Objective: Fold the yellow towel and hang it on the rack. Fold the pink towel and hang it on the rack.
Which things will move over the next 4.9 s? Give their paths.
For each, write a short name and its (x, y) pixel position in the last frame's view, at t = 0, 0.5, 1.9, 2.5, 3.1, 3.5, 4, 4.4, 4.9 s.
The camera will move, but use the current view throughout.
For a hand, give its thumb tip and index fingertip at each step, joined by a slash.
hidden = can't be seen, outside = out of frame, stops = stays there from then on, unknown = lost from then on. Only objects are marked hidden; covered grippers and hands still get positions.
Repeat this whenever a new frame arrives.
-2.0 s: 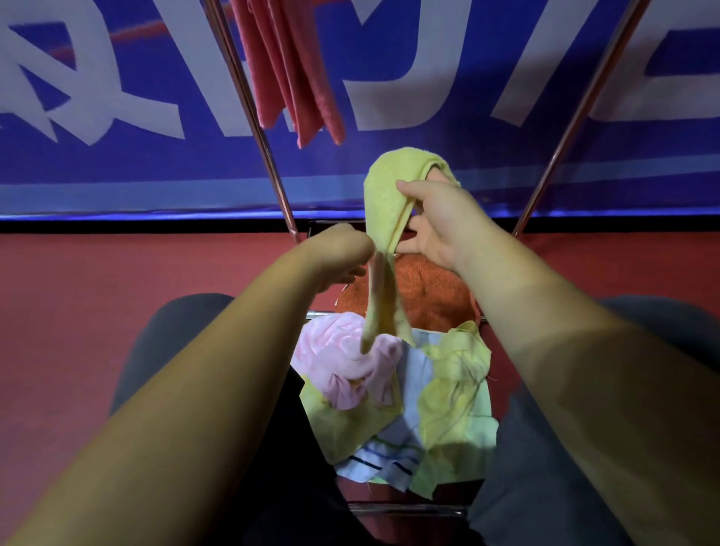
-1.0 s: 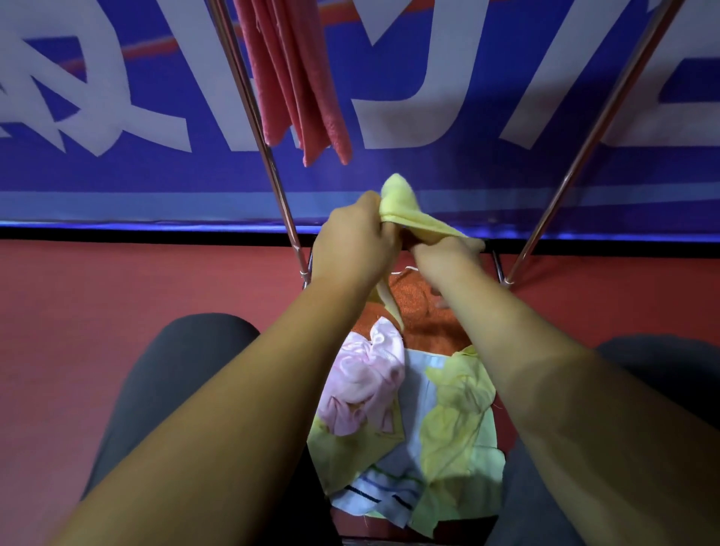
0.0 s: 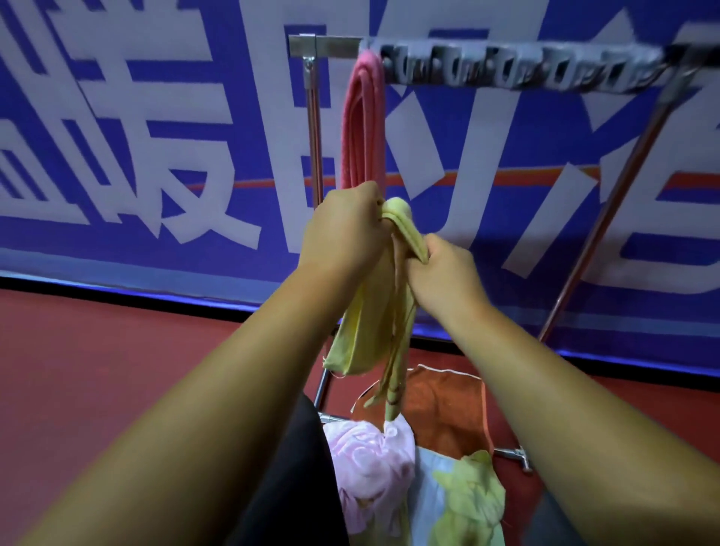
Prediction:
yellow towel with striped ends: (388, 265) (372, 91) (359, 56) (392, 190) stops
light pink towel: (369, 467) (369, 467) (369, 467) (369, 467) (369, 467) (379, 428) (379, 415) (417, 458) (436, 494)
left hand: (382, 210)/(377, 208) (335, 89)/(331, 99) (333, 162)/(337, 162) (355, 306)/(355, 316) (390, 477)/(388, 474) (396, 482)/(392, 475) (409, 438)/(409, 435) (436, 448)/(428, 410) (424, 401)/(425, 388)
right hand: (410, 254)/(408, 261) (425, 140)/(419, 155) (379, 160)/(394, 160) (387, 310)/(400, 316) (417, 463)/(416, 471) (422, 470)/(419, 483) (407, 424)/(402, 435) (431, 407)/(427, 399) (455, 391)/(439, 381)

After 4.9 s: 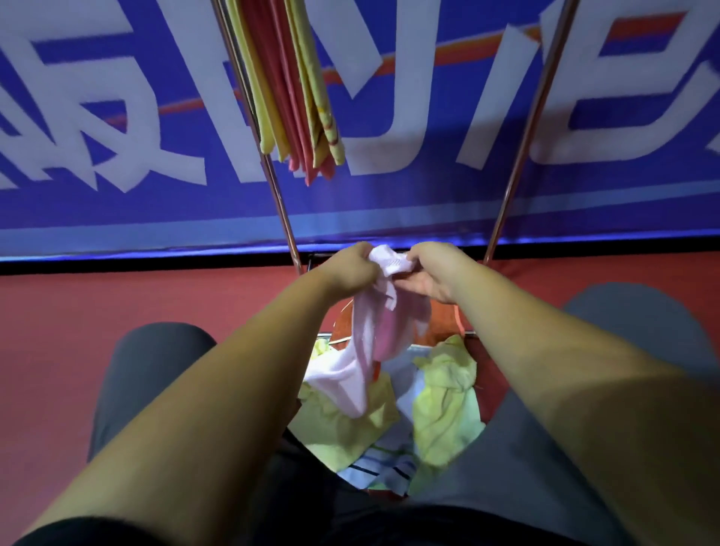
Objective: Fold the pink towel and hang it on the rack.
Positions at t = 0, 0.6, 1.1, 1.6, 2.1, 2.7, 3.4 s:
light pink towel: (374, 326) (348, 305) (361, 283) (388, 299) (363, 300) (362, 275) (355, 263)
left hand: (379, 282)/(380, 272) (359, 210)/(359, 210) (372, 201)/(351, 214) (386, 237)/(378, 235) (387, 262)/(381, 266) (365, 216)/(367, 221) (312, 198)/(315, 201)
right hand: (409, 271)/(395, 266) (364, 256)/(345, 234) (390, 196)/(391, 205) (373, 205)/(380, 213) (389, 232)/(382, 251) (376, 270)/(377, 275) (415, 230)/(409, 228)

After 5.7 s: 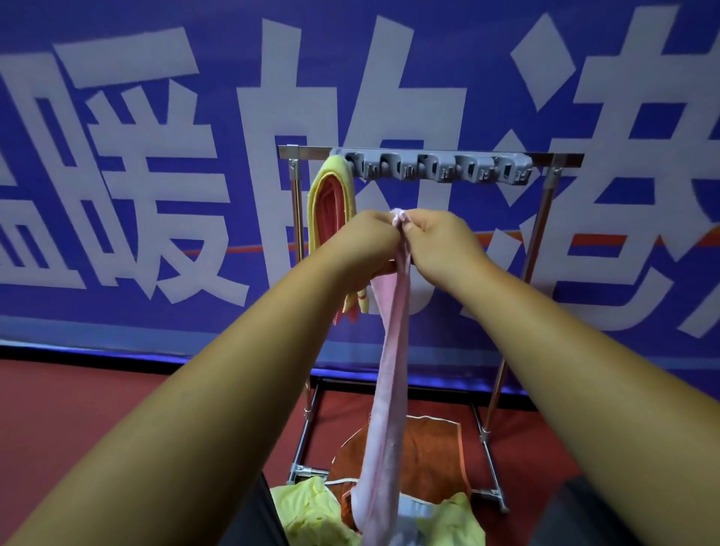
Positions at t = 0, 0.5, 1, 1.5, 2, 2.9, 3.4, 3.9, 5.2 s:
light pink towel: (389, 377) (386, 356) (391, 358) (389, 361) (385, 320) (388, 366) (383, 351) (388, 348) (394, 359)
left hand: (397, 239)/(403, 233) (391, 223)/(398, 228) (391, 200)/(382, 218) (359, 219)/(356, 221) (353, 189)/(349, 196) (383, 217)/(396, 204) (389, 215)/(410, 202) (384, 227)/(402, 207) (380, 238)/(374, 248)
right hand: (408, 218)/(389, 231) (397, 235)/(379, 215) (400, 214)/(389, 226) (426, 195)/(412, 213) (436, 194)/(435, 191) (400, 207)/(388, 218) (406, 208)/(389, 200) (411, 211)/(398, 209) (392, 330)/(383, 334)

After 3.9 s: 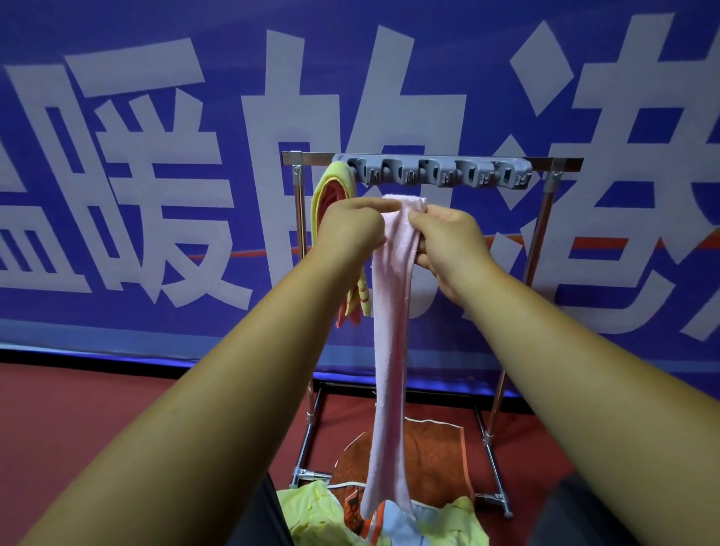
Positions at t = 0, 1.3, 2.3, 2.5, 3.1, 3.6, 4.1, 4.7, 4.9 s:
light pink towel: (390, 349) (396, 360) (408, 375) (407, 369) (413, 375) (395, 368) (390, 373) (405, 374) (403, 393)
left hand: (386, 231)/(403, 211) (382, 242)/(376, 251) (411, 433)/(412, 413) (409, 416)/(402, 407) (371, 384)/(375, 394) (386, 363)/(390, 358) (372, 366)/(379, 367) (366, 395)/(377, 396) (357, 395)/(369, 391)
right hand: (412, 215)/(399, 213) (394, 332)/(385, 336) (419, 371)/(410, 372) (420, 365)/(415, 366) (422, 371)/(426, 382) (401, 406)/(408, 413) (421, 385)/(408, 369) (438, 378)/(419, 343) (442, 379)/(423, 355)

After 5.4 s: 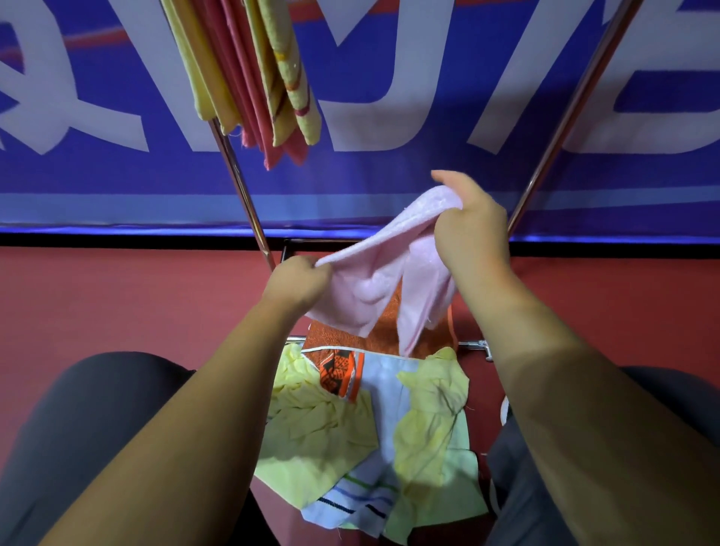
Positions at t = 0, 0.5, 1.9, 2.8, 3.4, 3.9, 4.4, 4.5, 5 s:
light pink towel: (394, 253) (406, 267) (391, 263) (412, 262) (390, 294) (396, 301) (378, 263) (380, 233) (391, 1)
left hand: (321, 266)/(322, 278) (325, 306)/(319, 288) (262, 229)/(262, 258) (306, 315)/(315, 313) (384, 349)/(381, 332) (392, 273)/(397, 272) (354, 191)/(353, 198) (345, 156)/(350, 166) outside
right hand: (459, 225)/(435, 174) (501, 235)/(481, 198) (510, 273)/(483, 246) (470, 248)/(446, 218) (404, 250)/(387, 234) (395, 248)/(379, 228) (413, 171)/(412, 119) (427, 146)/(430, 119) outside

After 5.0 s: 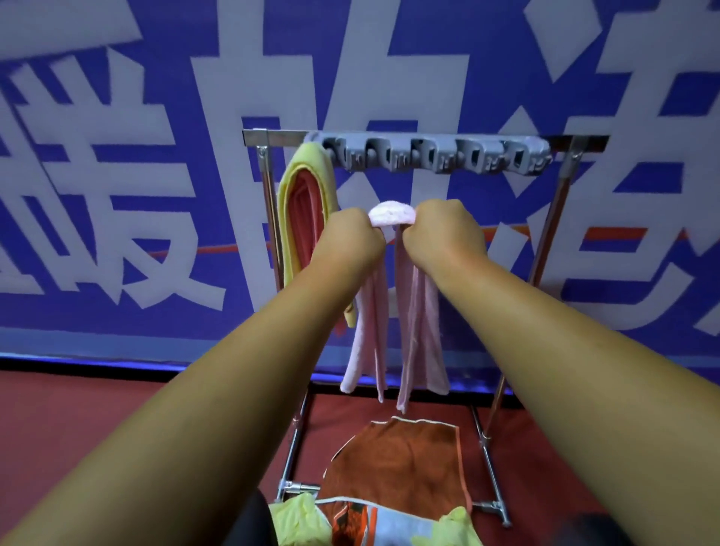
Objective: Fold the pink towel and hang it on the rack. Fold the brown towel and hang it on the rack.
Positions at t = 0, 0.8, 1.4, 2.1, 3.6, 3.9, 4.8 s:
light pink towel: (403, 287) (381, 235) (363, 224) (364, 227) hidden hidden (374, 327)
brown towel with white trim: (399, 467) (399, 467) (399, 467) (399, 467) (399, 467) (399, 467) (382, 435)
left hand: (361, 233)/(365, 241) (349, 148)/(330, 146) (346, 203)/(344, 206) (346, 264)/(355, 264) (357, 523)/(353, 514) (356, 533)/(360, 499) (377, 446)/(388, 434)
right hand: (424, 226)/(423, 232) (389, 154)/(390, 157) (364, 223)/(380, 233) (370, 258)/(376, 264) (405, 525)/(403, 532) (405, 516)/(403, 524) (410, 469)/(411, 463)

